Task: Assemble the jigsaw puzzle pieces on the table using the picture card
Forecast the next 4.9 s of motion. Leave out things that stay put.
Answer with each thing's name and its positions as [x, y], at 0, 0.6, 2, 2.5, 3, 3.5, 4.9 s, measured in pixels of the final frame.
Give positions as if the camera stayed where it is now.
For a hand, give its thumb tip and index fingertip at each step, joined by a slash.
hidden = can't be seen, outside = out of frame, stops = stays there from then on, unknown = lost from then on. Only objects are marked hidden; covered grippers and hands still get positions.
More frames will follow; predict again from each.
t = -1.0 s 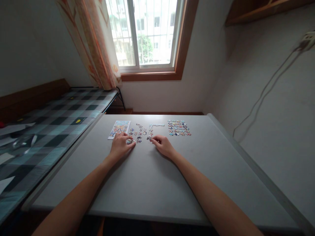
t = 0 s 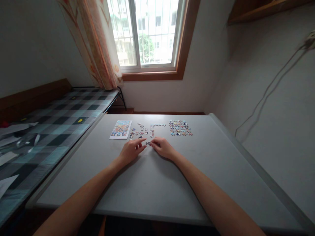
dark multicolored puzzle piece: [148, 143] [147, 144] [148, 142] [153, 139] stops
left hand: [145, 146]/[147, 140] [146, 147]/[148, 144] [145, 146]/[147, 143] [147, 149]/[148, 146] [152, 148]/[151, 150] [151, 144]/[150, 141] [151, 144]/[150, 141]
right hand: [151, 144]/[150, 147] [150, 145]/[149, 148] [151, 144]/[150, 145] [157, 138]/[155, 139] [157, 134]/[155, 134] [156, 136]/[155, 137] [155, 138]/[153, 139]

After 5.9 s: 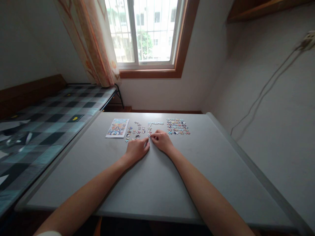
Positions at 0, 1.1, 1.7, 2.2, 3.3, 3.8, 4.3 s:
left hand: [148, 143]/[147, 139] [149, 143]/[148, 138] [149, 143]/[148, 138] [148, 143]/[147, 138] [150, 145]/[153, 141] [154, 149]/[155, 145] [154, 150]/[155, 145]
right hand: [152, 137]/[150, 138] [152, 138]/[149, 138] [152, 138]/[149, 138] [152, 138]/[149, 138] [158, 135]/[154, 133] [157, 137]/[154, 136] [157, 137]/[154, 136]

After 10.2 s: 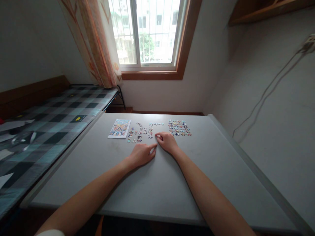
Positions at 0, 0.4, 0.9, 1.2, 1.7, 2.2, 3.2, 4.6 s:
blue puzzle piece: [132, 128] [132, 128] [132, 128] [132, 128] [132, 128] [133, 128] [134, 126] [149, 136]
left hand: [155, 150]/[157, 146] [138, 132]/[137, 130] [138, 133]/[136, 132] [137, 131]/[135, 129] [134, 128]/[131, 128] [134, 128]/[132, 127] [137, 127]/[134, 126] [149, 138]/[147, 138]
right hand: [159, 138]/[155, 137] [159, 138]/[155, 137] [159, 138]/[155, 137] [159, 138]/[155, 137] [159, 138]/[155, 137] [159, 138]/[155, 137] [159, 138]/[155, 137] [151, 138]/[149, 138]

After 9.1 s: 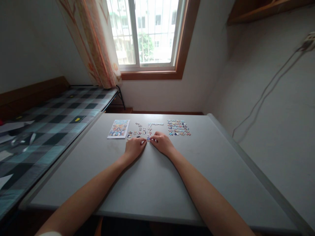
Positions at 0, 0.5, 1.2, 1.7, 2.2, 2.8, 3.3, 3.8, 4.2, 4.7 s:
left hand: [147, 141]/[146, 141] [147, 140]/[146, 140] [147, 141]/[146, 141] [147, 142]/[147, 141] [147, 143]/[148, 140] [147, 143]/[148, 140] [147, 143]/[147, 140] [147, 143]/[147, 140] [149, 145]/[150, 139] [152, 149]/[152, 145]

